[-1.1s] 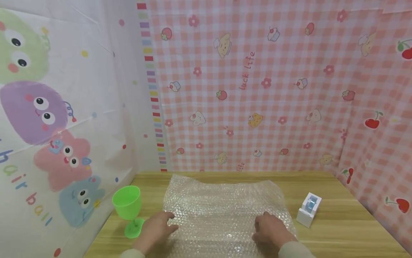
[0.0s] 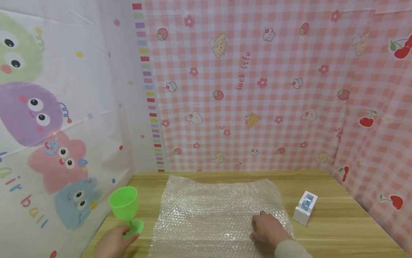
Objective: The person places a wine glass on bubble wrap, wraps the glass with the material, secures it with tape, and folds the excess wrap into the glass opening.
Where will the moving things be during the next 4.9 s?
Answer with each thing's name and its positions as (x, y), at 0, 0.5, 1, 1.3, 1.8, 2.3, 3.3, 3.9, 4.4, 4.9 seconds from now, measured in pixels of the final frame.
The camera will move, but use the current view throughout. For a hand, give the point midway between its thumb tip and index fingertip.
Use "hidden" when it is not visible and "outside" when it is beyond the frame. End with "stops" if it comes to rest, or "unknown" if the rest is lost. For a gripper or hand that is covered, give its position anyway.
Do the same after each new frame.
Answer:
green plastic wine glass: (126, 211) (126, 211) (126, 211) (128, 209) (134, 203) (144, 201) (164, 215) (168, 221) stops
left hand: (139, 229) (125, 210) (128, 201) (129, 199) (136, 189) (146, 185) (168, 203) (172, 210) stops

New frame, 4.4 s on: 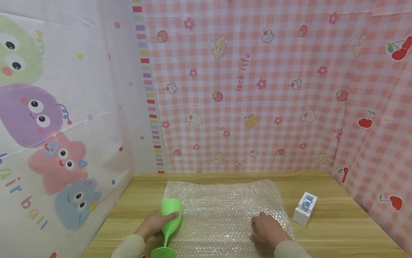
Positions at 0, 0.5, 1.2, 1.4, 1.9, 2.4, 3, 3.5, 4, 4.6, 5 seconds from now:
left hand: (174, 214) (175, 213) (172, 214) (171, 215) (169, 214) (164, 210) (162, 210) (161, 214) unknown
right hand: (250, 227) (250, 227) (251, 228) (249, 224) (219, 216) (194, 215) (171, 213) (170, 213) (172, 213) (179, 212) (182, 213)

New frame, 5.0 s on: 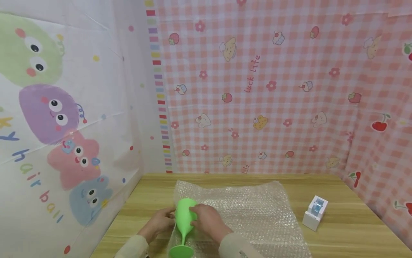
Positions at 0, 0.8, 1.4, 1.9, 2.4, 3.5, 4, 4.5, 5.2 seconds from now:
green plastic wine glass: (185, 224) (193, 223) (196, 224) (198, 224) (199, 224) (205, 223) (206, 224) (210, 224) (210, 224)
clear bubble wrap sheet: (233, 221) (236, 221) (237, 220) (238, 220) (238, 220) (240, 220) stops
left hand: (176, 211) (186, 206) (191, 207) (193, 206) (196, 207) (204, 208) (204, 206) (210, 208) (209, 209)
right hand: (190, 212) (198, 212) (202, 213) (204, 214) (205, 214) (209, 213) (210, 213) (214, 213) (215, 214)

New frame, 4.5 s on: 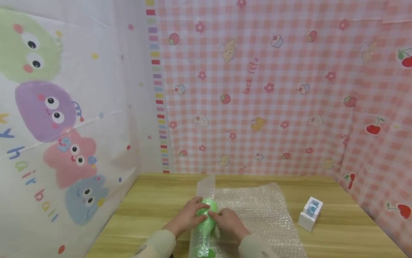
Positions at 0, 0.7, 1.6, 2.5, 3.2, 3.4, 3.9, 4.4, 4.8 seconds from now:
green plastic wine glass: (207, 224) (207, 225) (209, 225) (208, 225) (210, 225) (211, 225) (212, 225) (214, 225) (215, 225)
left hand: (207, 208) (206, 209) (208, 209) (209, 208) (211, 208) (212, 209) (212, 209) (214, 207) (216, 209)
right hand: (211, 213) (212, 214) (214, 213) (214, 206) (218, 208) stops

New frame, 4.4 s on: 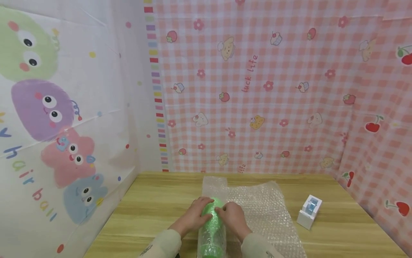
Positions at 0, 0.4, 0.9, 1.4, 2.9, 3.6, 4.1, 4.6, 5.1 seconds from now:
green plastic wine glass: (213, 224) (214, 223) (217, 224) (217, 224) (219, 224) (219, 223) (218, 224) (222, 223) (223, 223)
left hand: (213, 206) (215, 207) (218, 206) (216, 207) (218, 207) (220, 206) (218, 207) (224, 208) (222, 207)
right hand: (216, 208) (219, 208) (221, 210) (222, 210) (225, 204) (227, 207) stops

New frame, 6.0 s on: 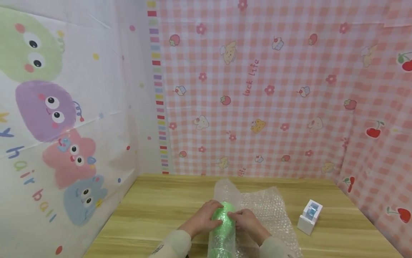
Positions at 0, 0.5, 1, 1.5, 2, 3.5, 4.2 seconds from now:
left hand: (222, 211) (224, 216) (221, 219) (220, 220) (221, 220) (227, 217) (227, 217)

